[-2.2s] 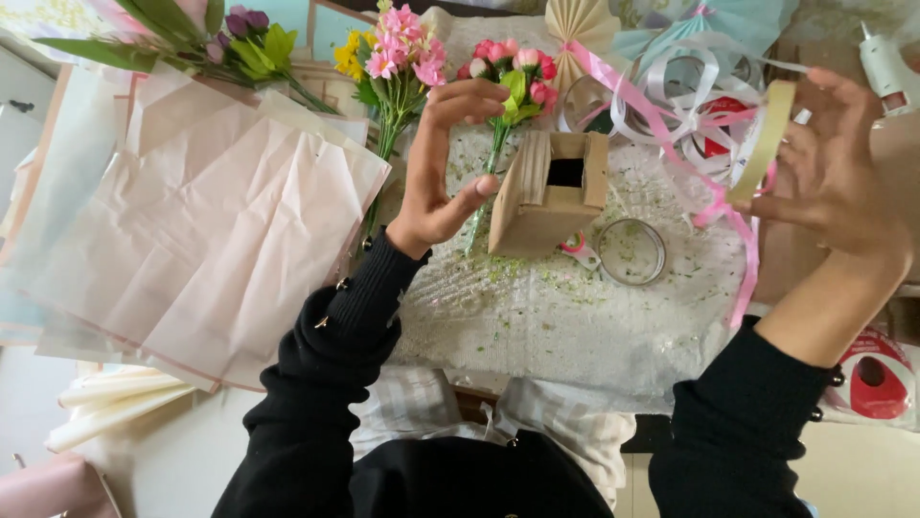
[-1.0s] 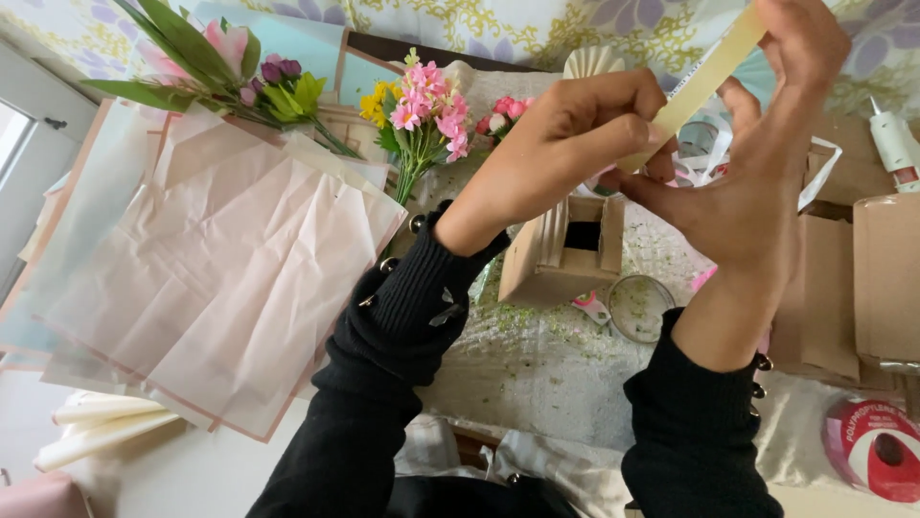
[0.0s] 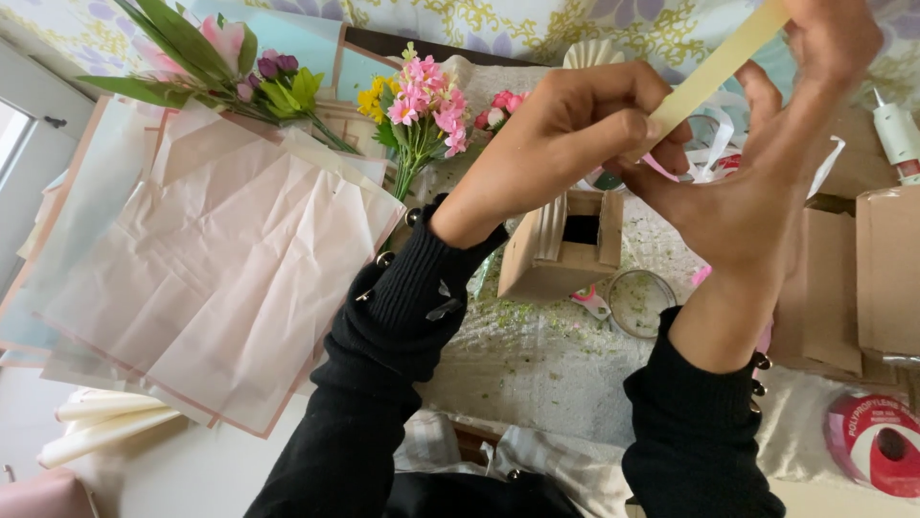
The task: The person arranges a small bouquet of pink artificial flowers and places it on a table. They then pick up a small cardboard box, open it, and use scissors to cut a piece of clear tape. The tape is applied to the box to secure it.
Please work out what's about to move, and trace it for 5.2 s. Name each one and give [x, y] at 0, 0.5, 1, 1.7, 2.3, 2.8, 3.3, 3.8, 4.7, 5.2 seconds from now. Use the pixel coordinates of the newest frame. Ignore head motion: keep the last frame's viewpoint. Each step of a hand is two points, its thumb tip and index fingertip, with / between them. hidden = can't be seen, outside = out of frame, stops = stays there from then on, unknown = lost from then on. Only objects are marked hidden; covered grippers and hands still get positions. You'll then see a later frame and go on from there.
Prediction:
roll of clear yellowish tape: [712, 76] [699, 76] [730, 79] [690, 82] [688, 79] [702, 78] [688, 80] [673, 82] [693, 78] [666, 97]
left hand: [658, 124]/[658, 144] [647, 109]/[648, 150] [671, 154]/[687, 161] [640, 147]/[679, 138] [639, 136]/[662, 152] [646, 139]/[661, 153] [636, 132]/[653, 155] [634, 114]/[627, 158] [629, 112]/[666, 139] [618, 121]/[647, 139]
right hand: [616, 120]/[767, 17] [624, 112]/[751, 19] [629, 146]/[761, 53] [624, 125]/[747, 38] [615, 113]/[745, 20] [605, 165]/[692, 75] [618, 120]/[722, 43] [633, 126]/[687, 62] [581, 134]/[737, 23] [597, 131]/[700, 30]

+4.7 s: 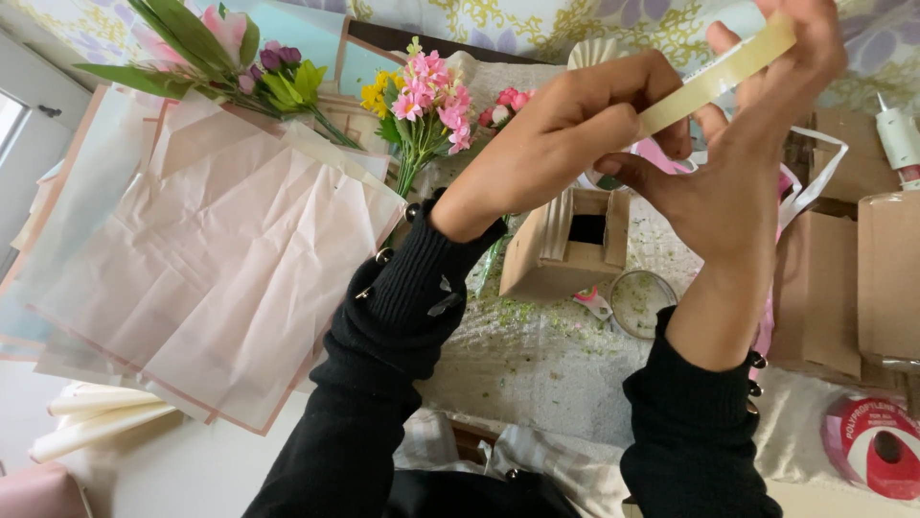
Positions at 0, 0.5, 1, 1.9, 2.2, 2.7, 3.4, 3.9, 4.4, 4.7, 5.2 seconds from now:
roll of clear yellowish tape: [710, 78] [682, 96] [711, 75] [693, 91] [702, 88] [695, 85] [680, 93] [684, 94] [686, 104] [693, 97] [677, 94]
left hand: [645, 110]/[681, 139] [634, 120]/[662, 139] [630, 120]/[663, 125] [639, 110]/[648, 138] [644, 118]/[658, 137] [640, 119]/[653, 134] [637, 118]/[659, 133] [627, 121]/[662, 133] [621, 146]/[705, 112] [621, 150]/[708, 87] [647, 117]/[682, 10]
right hand: [592, 133]/[758, 22] [607, 130]/[718, 30] [606, 130]/[789, 11] [600, 125]/[767, 15] [607, 129]/[777, 16] [618, 141]/[738, 23] [627, 148]/[703, 48] [622, 149]/[707, 45] [631, 155]/[745, 34] [612, 170]/[795, 20] [618, 182]/[789, 43]

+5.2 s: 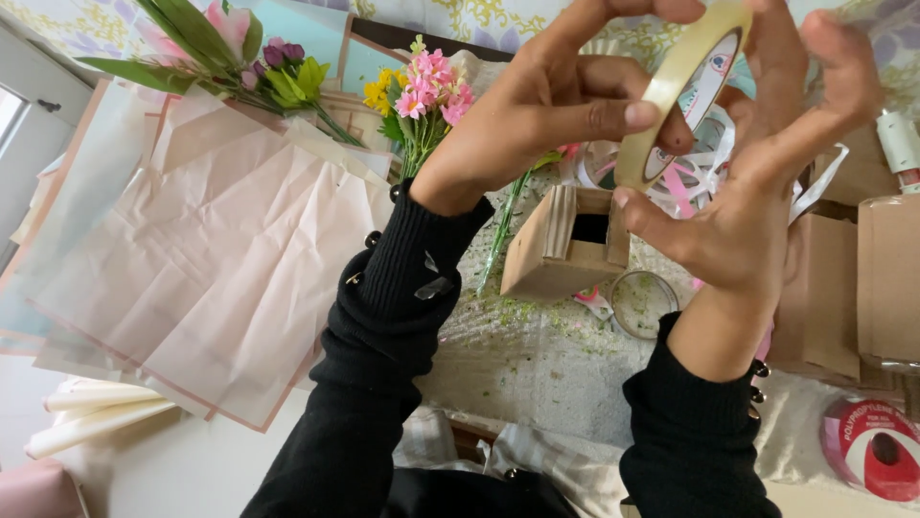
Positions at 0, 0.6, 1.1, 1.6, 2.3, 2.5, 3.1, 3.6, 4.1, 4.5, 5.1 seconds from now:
roll of clear yellowish tape: [684, 95] [695, 96] [700, 91] [677, 90] [723, 84] [727, 81] [698, 90] [693, 91] [689, 97] [731, 93] [732, 96]
left hand: [654, 118]/[691, 12] [627, 72]/[625, 93] [628, 108]/[610, 132] [638, 102]/[678, 77] [647, 139]/[703, 108] [648, 138]/[698, 112] [654, 111]/[676, 129] [652, 108]/[668, 130] [655, 105]/[653, 132] [665, 157]/[697, 136] [659, 152]/[670, 154]
right hand: [623, 182]/[798, 45] [626, 186]/[814, 60] [621, 169]/[800, 68] [600, 149]/[742, 81] [604, 126]/[824, 18] [609, 122]/[821, 20] [605, 121]/[771, 39] [619, 133]/[748, 47] [625, 120]/[717, 58] [601, 162]/[860, 12] [623, 115]/[778, 64]

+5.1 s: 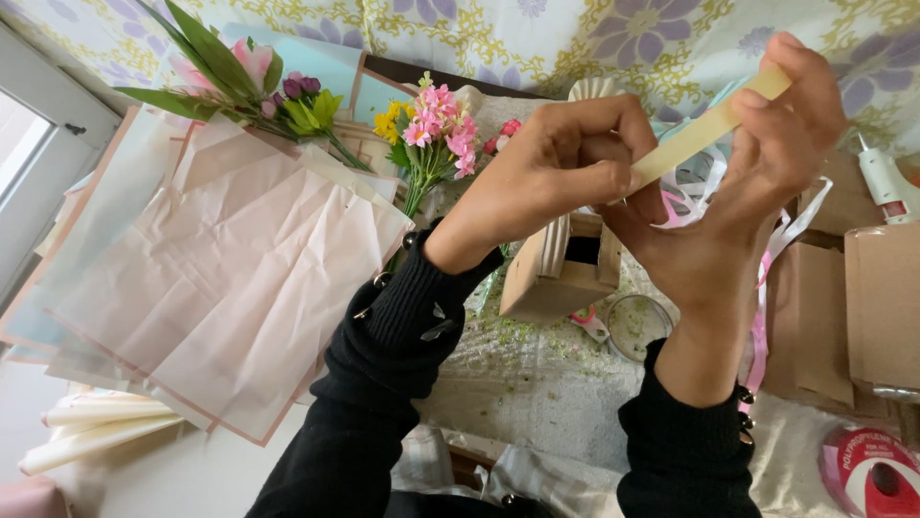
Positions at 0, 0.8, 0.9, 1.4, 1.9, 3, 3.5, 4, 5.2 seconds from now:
roll of clear yellowish tape: [699, 134] [713, 118] [716, 117] [696, 118] [713, 141] [698, 152] [691, 149] [677, 151] [690, 146]
left hand: [637, 181]/[646, 183] [643, 189]/[666, 181] [643, 179]/[666, 176] [635, 142]/[657, 157] [624, 189]/[676, 174] [645, 175]/[666, 191] [649, 168]/[655, 186] [636, 168]/[641, 191] [661, 171]/[659, 188]
right hand: [607, 149]/[735, 108] [618, 183]/[816, 63] [611, 185]/[809, 65] [605, 148]/[734, 90] [616, 188]/[816, 74] [626, 177]/[767, 89] [620, 159]/[726, 111] [632, 163]/[687, 122] [617, 167]/[734, 94]

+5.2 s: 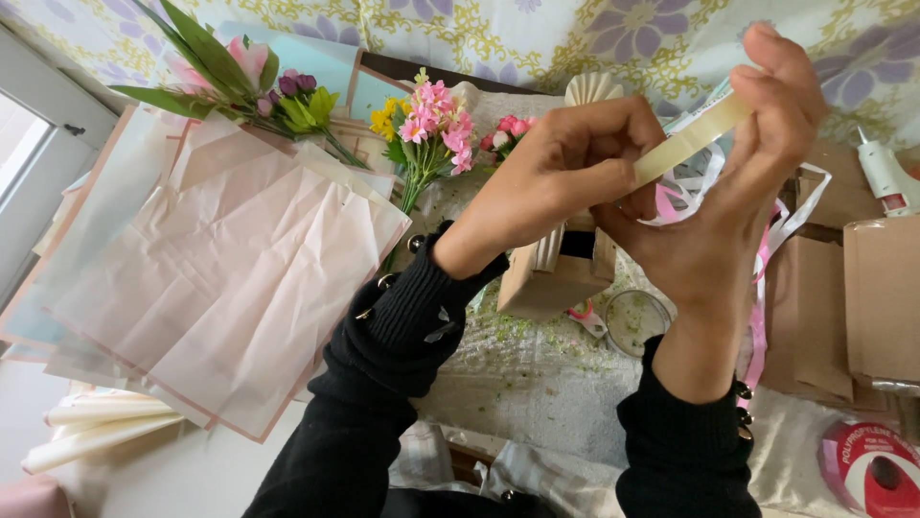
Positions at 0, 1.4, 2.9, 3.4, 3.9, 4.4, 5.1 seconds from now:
roll of clear yellowish tape: [686, 140] [685, 116] [665, 123] [681, 119] [678, 124] [680, 124] [684, 182]
left hand: [656, 166]/[655, 183] [638, 153]/[658, 168] [619, 167]/[648, 171] [636, 165]/[654, 183] [634, 156]/[644, 186] [636, 163]/[653, 187] [625, 176]/[649, 158]
right hand: [613, 163]/[729, 86] [601, 151]/[755, 54] [597, 153]/[685, 97] [591, 166]/[741, 65] [589, 156]/[731, 76] [588, 166]/[739, 72] [684, 239]/[748, 79]

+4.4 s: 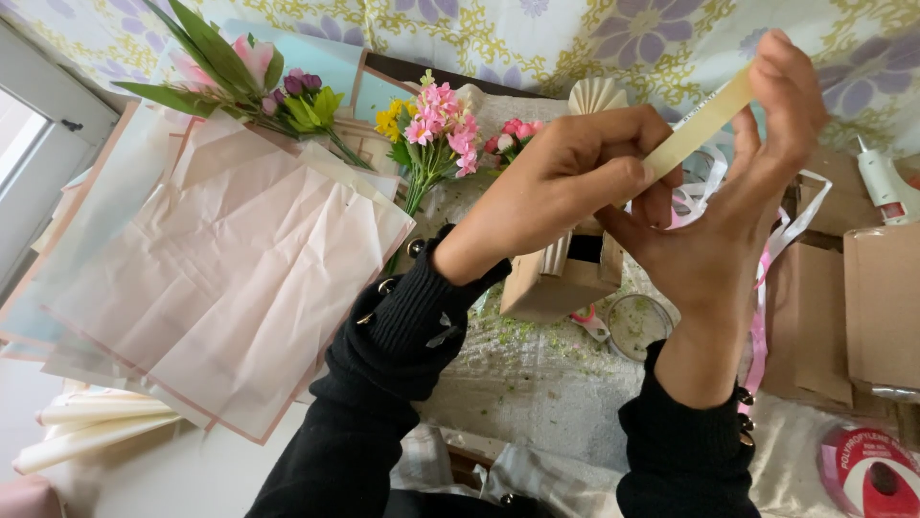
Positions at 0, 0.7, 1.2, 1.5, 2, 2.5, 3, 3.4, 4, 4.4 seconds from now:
roll of clear yellowish tape: [693, 128] [695, 186] [688, 193] [691, 192] [685, 129] [683, 89] [652, 96] [652, 90] [647, 87] [638, 113]
left hand: [649, 167]/[665, 190] [638, 179]/[661, 161] [620, 200]/[638, 200] [625, 199]/[646, 203] [660, 159]/[679, 133] [668, 178]/[679, 125] [669, 179]/[675, 143] [668, 169]/[676, 138] [680, 167]/[651, 157] [685, 174]/[654, 133]
right hand: [599, 169]/[754, 78] [694, 242]/[760, 85] [715, 219]/[691, 124] [718, 216]/[689, 127] [742, 131]/[816, 100] [691, 136]/[706, 135] [708, 136]/[714, 141] [707, 135]/[721, 136] [691, 151]/[693, 158] [691, 150]/[697, 157]

